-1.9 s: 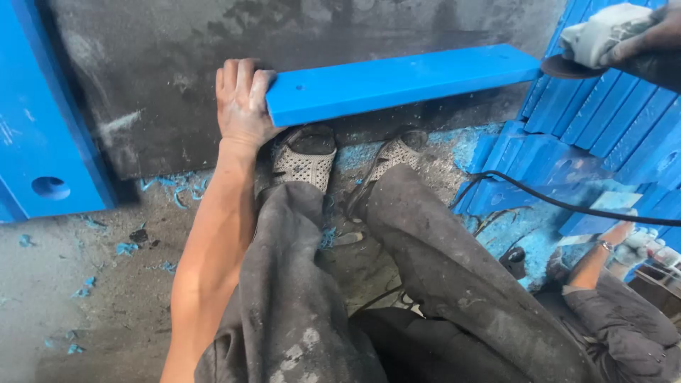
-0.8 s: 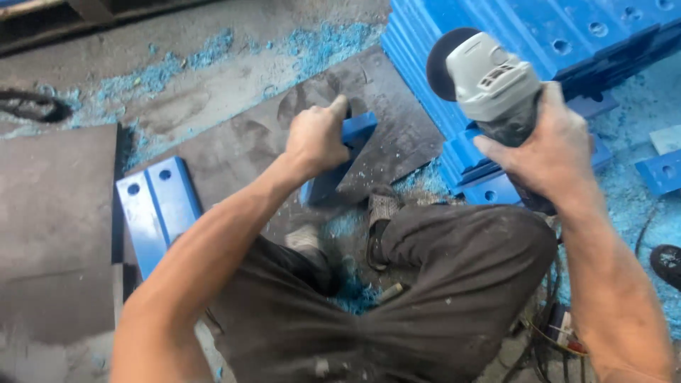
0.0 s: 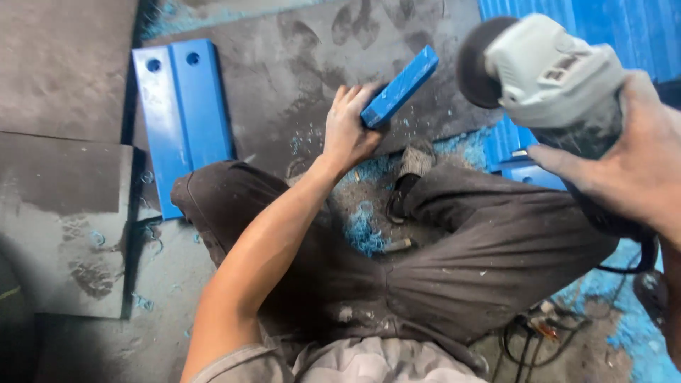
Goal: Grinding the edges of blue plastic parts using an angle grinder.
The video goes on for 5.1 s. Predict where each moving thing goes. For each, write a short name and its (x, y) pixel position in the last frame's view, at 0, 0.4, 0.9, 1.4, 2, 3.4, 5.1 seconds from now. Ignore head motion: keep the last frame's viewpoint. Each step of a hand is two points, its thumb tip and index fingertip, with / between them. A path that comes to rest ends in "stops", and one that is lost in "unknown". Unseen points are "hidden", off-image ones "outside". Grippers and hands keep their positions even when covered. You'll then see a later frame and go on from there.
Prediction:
grey and green angle grinder: (569, 106) (473, 113) (475, 111) (481, 82) (472, 99) (515, 85) hidden
long blue plastic plate with holes: (396, 94) (371, 120) (374, 111) (388, 105) (377, 117) (391, 104) (386, 126)
left hand: (385, 121)/(381, 85) (391, 120)/(392, 79) (397, 117)/(388, 73) (393, 119)/(391, 80) (388, 118)/(389, 84) (393, 121)/(392, 78) (401, 144)/(398, 98)
right hand: (535, 152)/(598, 96) (474, 170)/(518, 93) (473, 164)/(513, 84) (465, 147)/(488, 67) (475, 150)/(511, 78) (498, 126)/(518, 52) unknown

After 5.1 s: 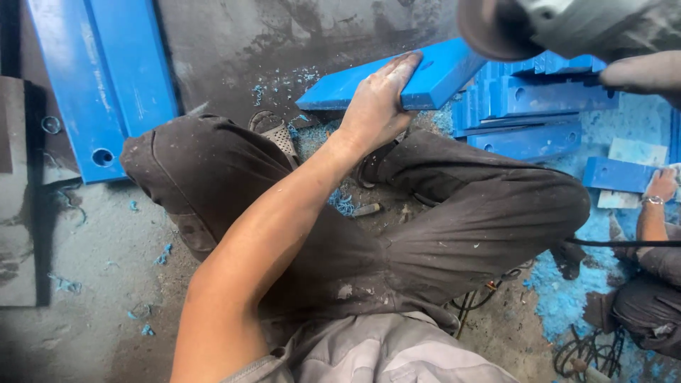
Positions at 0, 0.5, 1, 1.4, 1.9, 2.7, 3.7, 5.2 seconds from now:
grey and green angle grinder: hidden (630, 127) (594, 163) (533, 114) (469, 95) (316, 92) (332, 100) (376, 98)
long blue plastic plate with holes: (399, 83) (433, 29) (422, 49) (379, 80) (395, 79) (379, 91) (386, 98) (361, 104)
left hand: (412, 105)/(418, 51) (403, 73)/(406, 43) (408, 70)/(416, 43) (373, 86)/(377, 73) (287, 108)/(283, 68) (302, 121)/(289, 98) (300, 134)/(290, 104) (290, 122)/(283, 105)

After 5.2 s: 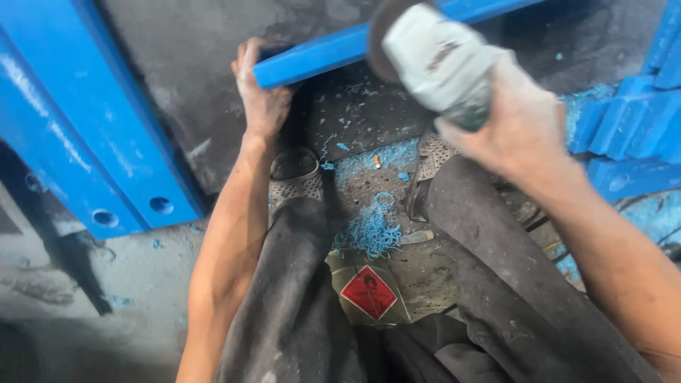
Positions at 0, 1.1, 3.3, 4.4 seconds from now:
grey and green angle grinder: (438, 66) (624, 59) hidden (311, 72)
long blue plastic plate with holes: (410, 27) (381, 31) (392, 23) (428, 4)
left hand: (291, 75)/(273, 49) (287, 67)/(274, 55) (276, 62)/(262, 53) (291, 56)/(262, 21)
right hand: (443, 121)/(483, 62) (580, 85)/(614, 52) unknown

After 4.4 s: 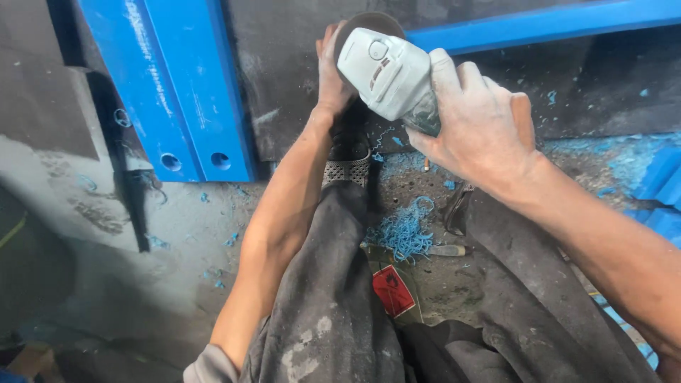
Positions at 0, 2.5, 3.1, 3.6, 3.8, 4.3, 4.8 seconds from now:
grey and green angle grinder: (396, 80) outside hidden hidden outside hidden hidden
long blue plastic plate with holes: (521, 28) outside (544, 96) outside outside outside outside
left hand: (368, 59)/(350, 23) (374, 27)/(360, 12) (551, 80)/outside outside outside outside outside
right hand: (415, 130)/(441, 49) outside unknown

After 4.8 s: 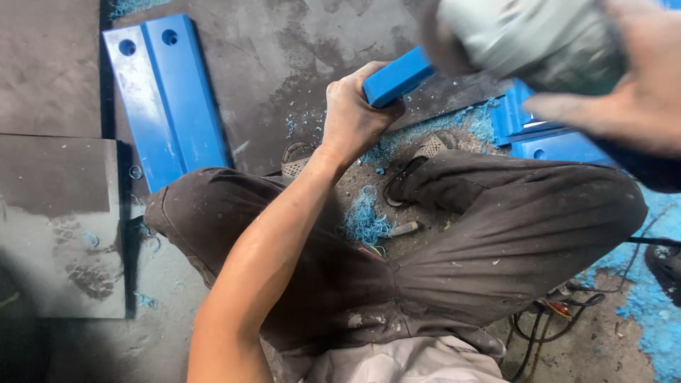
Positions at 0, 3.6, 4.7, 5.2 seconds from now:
grey and green angle grinder: (543, 45) hidden outside outside
long blue plastic plate with holes: (400, 77) (167, 163) (200, 152) (200, 152)
long blue plastic plate with holes: (562, 149) (562, 149) (562, 149) (635, 194)
left hand: (401, 102)/(398, 71) (175, 209)/(172, 229) (363, 122)/(359, 105) (556, 211)/(519, 198)
right hand: (528, 115)/(553, 15) (376, 35)/(362, 67) outside unknown

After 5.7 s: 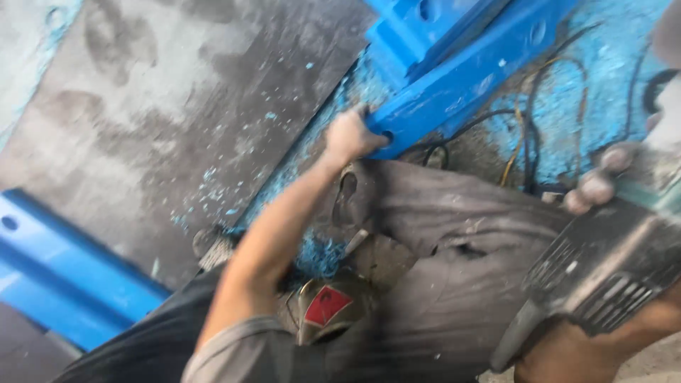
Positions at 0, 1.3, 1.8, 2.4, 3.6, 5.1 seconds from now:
grey and green angle grinder: (628, 218) hidden (269, 177) (164, 227) (183, 191) (364, 153)
long blue plastic plate with holes: (468, 72) (142, 173) (156, 158) (174, 172) (159, 156) outside
left hand: (382, 142)/(365, 117) (152, 224)/(131, 212) (171, 213)/(141, 200) (189, 216)/(159, 206) (165, 211)/(145, 198) (32, 225)/outside

